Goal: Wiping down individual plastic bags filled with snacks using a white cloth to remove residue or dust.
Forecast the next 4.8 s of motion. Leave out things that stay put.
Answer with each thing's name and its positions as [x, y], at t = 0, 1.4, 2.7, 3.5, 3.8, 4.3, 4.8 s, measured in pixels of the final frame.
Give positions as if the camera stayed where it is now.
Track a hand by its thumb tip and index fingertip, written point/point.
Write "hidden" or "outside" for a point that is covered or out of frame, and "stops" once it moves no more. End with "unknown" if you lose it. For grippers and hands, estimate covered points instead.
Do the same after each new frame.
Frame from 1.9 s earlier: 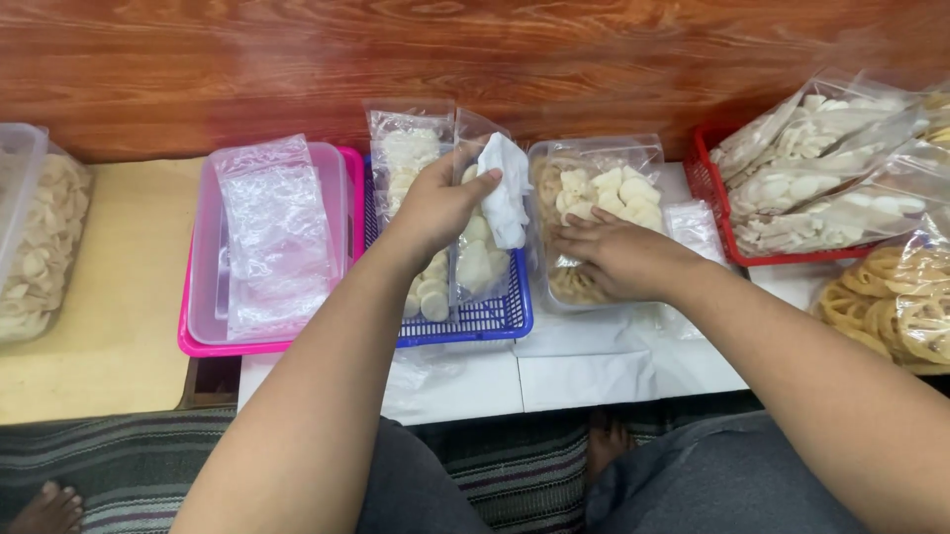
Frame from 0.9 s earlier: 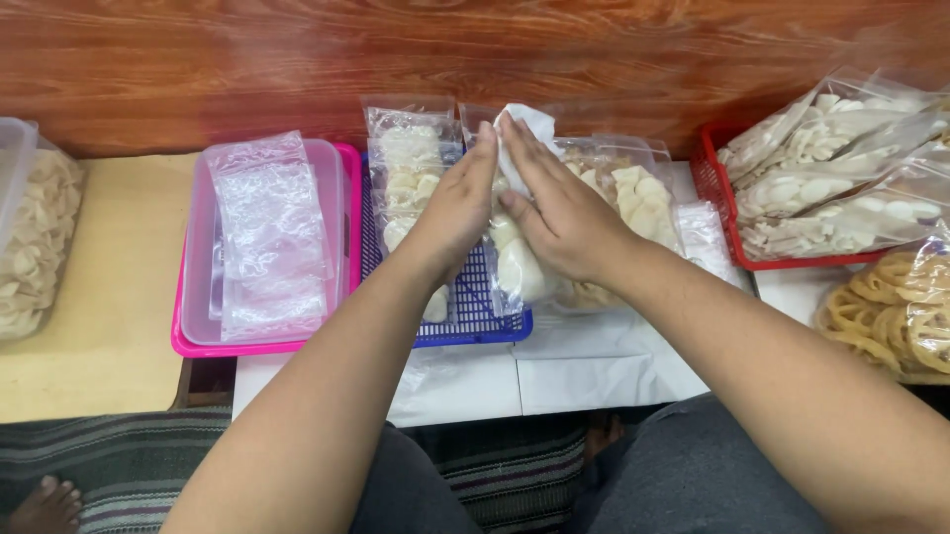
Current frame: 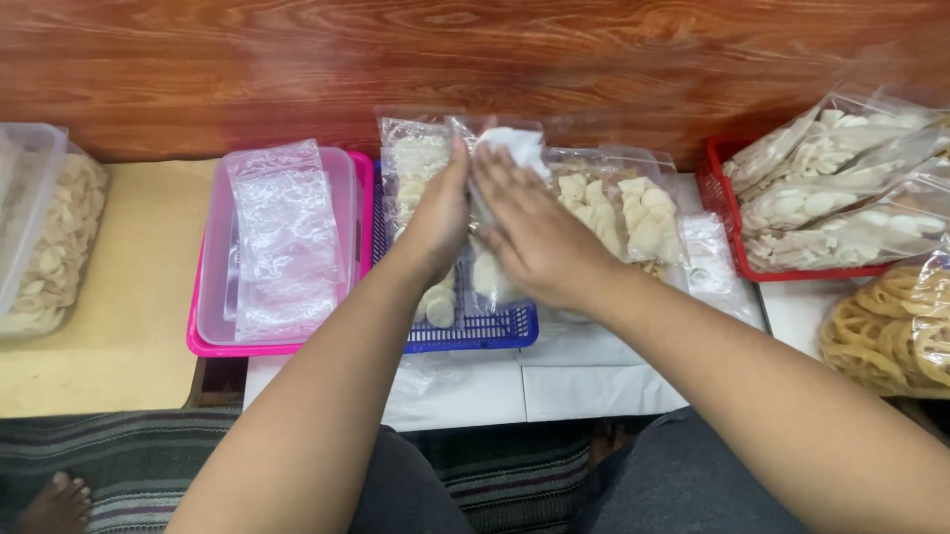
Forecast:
white cloth: [515, 153] [500, 191] [547, 221] [583, 195] [599, 208] [579, 215] [579, 216]
clear zip bag of round white snacks: [488, 245] [482, 223] [505, 183] [549, 264] [528, 268] [514, 269] [511, 265]
left hand: [458, 131]/[489, 156] [437, 122]/[463, 142] [414, 148]/[463, 125] [550, 172]/[564, 236] [571, 181]/[523, 245] [552, 179]/[529, 223] [537, 160]/[521, 212]
right hand: [482, 223]/[468, 156] [470, 320]/[476, 171] [502, 316]/[521, 210] [571, 198]/[566, 160] [582, 211]/[581, 174] [573, 252]/[563, 213] [567, 217]/[566, 202]

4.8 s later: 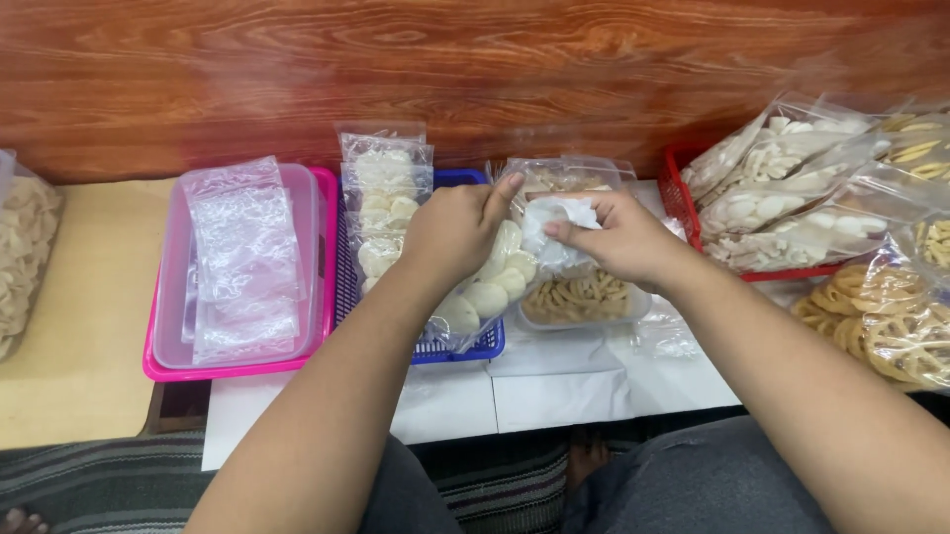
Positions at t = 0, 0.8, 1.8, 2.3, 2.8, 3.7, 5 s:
white cloth: [555, 231] [566, 223] [508, 236] [497, 250] [498, 269] [474, 280] [514, 236]
clear zip bag of round white snacks: [488, 279] [493, 293] [524, 254] [474, 231] [466, 223] [497, 247] [518, 292]
left hand: [513, 177]/[499, 226] [558, 238]/[513, 250] [531, 173]/[494, 144] [438, 148]/[458, 168] [436, 153]/[463, 162] [461, 169]/[530, 166] [491, 182]/[557, 176]
right hand: [543, 232]/[542, 217] [550, 234]/[555, 228] [537, 207]/[496, 197] [468, 339]/[475, 211] [487, 302]/[465, 229] [461, 340]/[454, 216] [498, 260]/[505, 171]

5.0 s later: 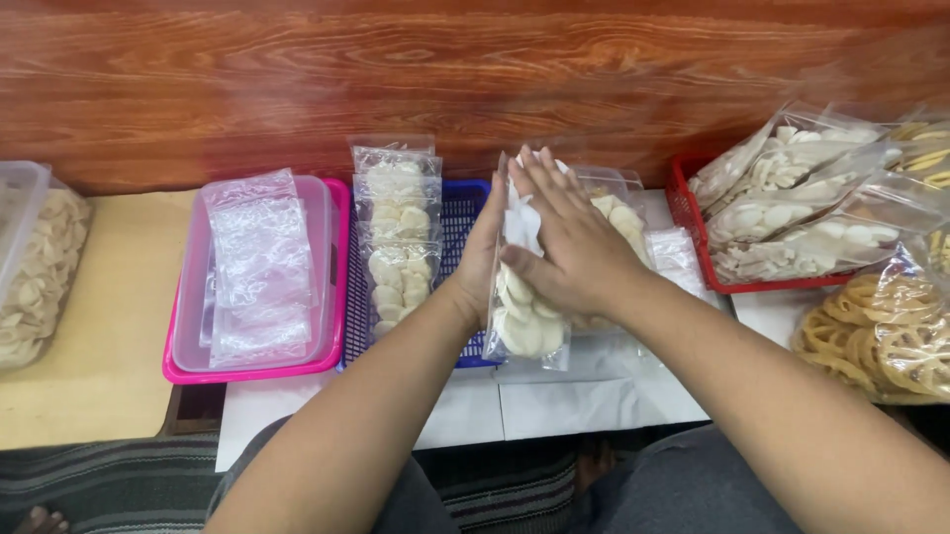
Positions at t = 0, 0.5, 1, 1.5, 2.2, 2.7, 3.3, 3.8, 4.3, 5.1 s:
white cloth: [521, 225] [456, 299] [461, 299] [450, 286] [506, 226] [583, 171] [585, 170] [515, 216] [501, 187] [532, 185]
clear zip bag of round white snacks: [527, 282] [447, 220] [434, 202] [446, 210] [489, 232] [518, 220] [513, 233] [513, 238] [515, 229] [537, 262]
left hand: [497, 172]/[566, 164] [386, 135]/[441, 117] [361, 125]/[406, 100] [405, 141]/[427, 146] [485, 146]/[455, 132] [493, 154]/[487, 162] [505, 169]/[497, 174] [459, 158]/[482, 170] [457, 158]/[488, 153] [492, 185]/[530, 203]
right hand: [505, 250]/[511, 160] [435, 356]/[454, 241] [429, 366]/[448, 232] [427, 338]/[471, 237] [464, 267]/[468, 224] [524, 214]/[534, 197] [578, 153]/[584, 111] [522, 231]/[499, 173] [493, 258]/[476, 201] [528, 209]/[525, 159]

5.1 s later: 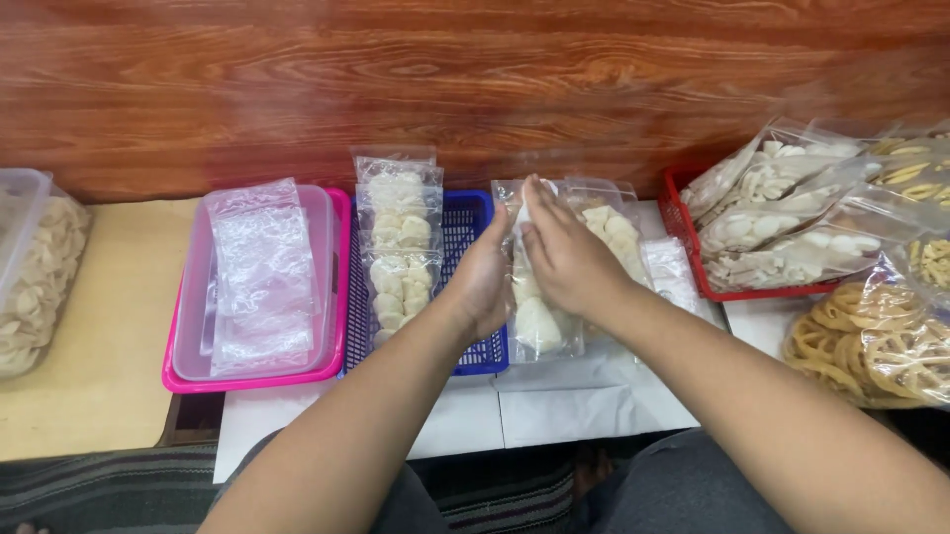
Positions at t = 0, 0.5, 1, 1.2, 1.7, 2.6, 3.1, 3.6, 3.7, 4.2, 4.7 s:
white cloth: [531, 205] [531, 216] [530, 196] [503, 203] [510, 191] [513, 195] [486, 234] [470, 212] [494, 199] [498, 218] [518, 204]
clear zip bag of round white snacks: [534, 279] [510, 249] [506, 250] [507, 257] [507, 251] [507, 255] [493, 293] [487, 289] [489, 287] [491, 290] [498, 281]
left hand: [492, 204]/[528, 222] [455, 165]/[506, 178] [455, 177]/[506, 181] [456, 196]/[498, 208] [462, 187]/[497, 187] [462, 195]/[501, 204] [429, 233]/[484, 234] [419, 239]/[471, 237] [421, 219]/[477, 217] [428, 210]/[482, 217] [441, 211]/[481, 211]
right hand: [527, 228]/[525, 180] [526, 221]/[531, 179] [513, 227]/[517, 181] [477, 261]/[472, 211] [483, 235]/[480, 190] [495, 257]/[479, 207] [479, 292]/[454, 249] [466, 263]/[440, 220] [479, 232]/[472, 191] [491, 243]/[487, 200] [499, 246]/[489, 201]

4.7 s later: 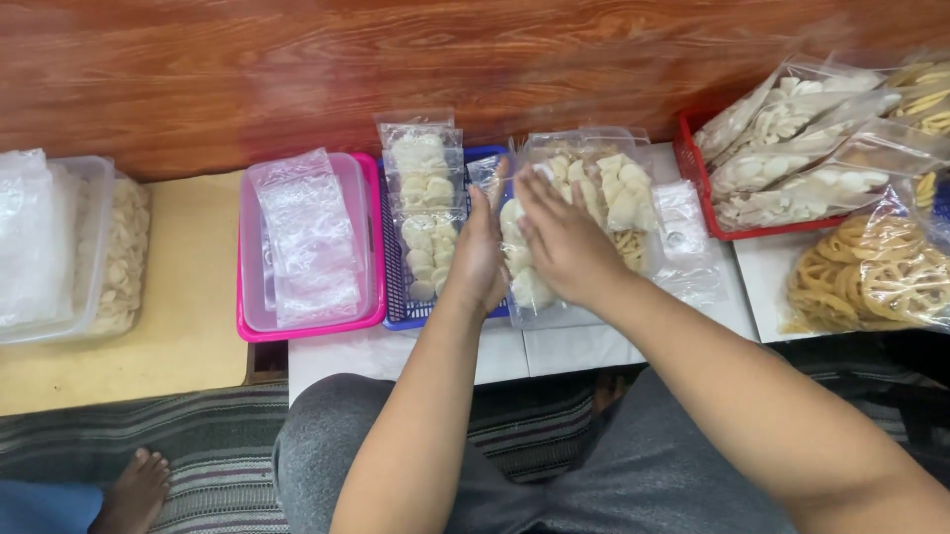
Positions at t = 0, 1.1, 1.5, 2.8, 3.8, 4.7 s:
white cloth: [537, 175] [469, 200] hidden hidden [494, 199] [504, 214]
clear zip bag of round white snacks: [522, 245] [487, 233] [475, 214] [486, 235] [500, 252] [500, 257]
left hand: [466, 185]/[502, 179] [418, 179]/[471, 174] [396, 180]/[430, 159] [417, 209]/[465, 213] [451, 207]/[484, 202] [451, 201]/[485, 196]
right hand: [522, 216]/[511, 173] [475, 256]/[447, 217] [470, 272]/[436, 233] [488, 254]/[469, 211] [488, 253]/[467, 211] [503, 248]/[492, 208]

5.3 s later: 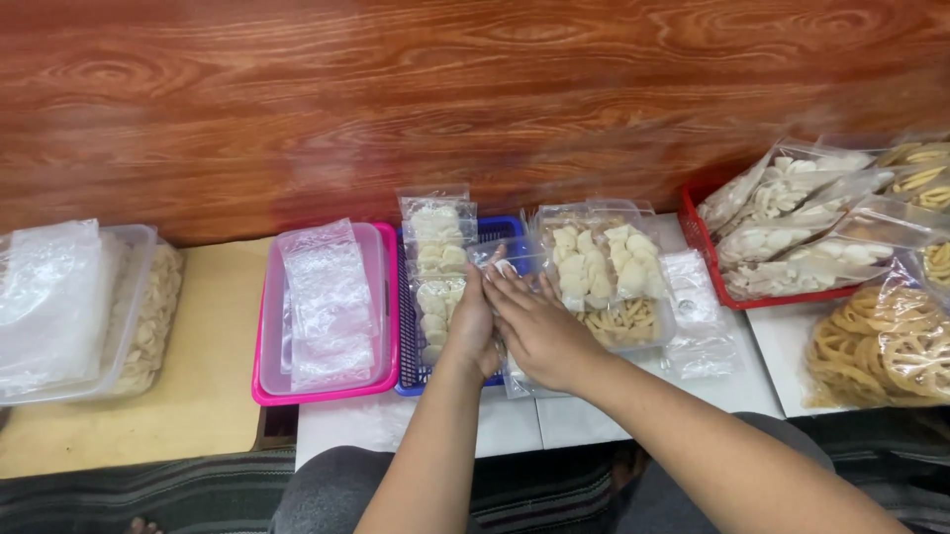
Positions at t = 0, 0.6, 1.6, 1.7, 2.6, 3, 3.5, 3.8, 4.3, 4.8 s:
white cloth: [503, 268] [510, 251] [503, 255] [515, 241] [544, 278] stops
clear zip bag of round white snacks: [517, 314] [526, 318] [522, 321] [521, 316] [494, 332] [494, 313] stops
left hand: [465, 271]/[495, 268] [473, 269]/[502, 261] [466, 273]/[503, 267] [461, 273]/[501, 269] [504, 263]/[511, 293] [503, 265]/[500, 280] [520, 263]/[511, 268] [521, 267]/[511, 271] stops
right hand: [503, 306]/[482, 267] [510, 300]/[486, 260] [501, 304]/[480, 266] [510, 280]/[498, 244] [536, 269]/[525, 254] [537, 273]/[530, 263] [544, 254]/[529, 257] stops

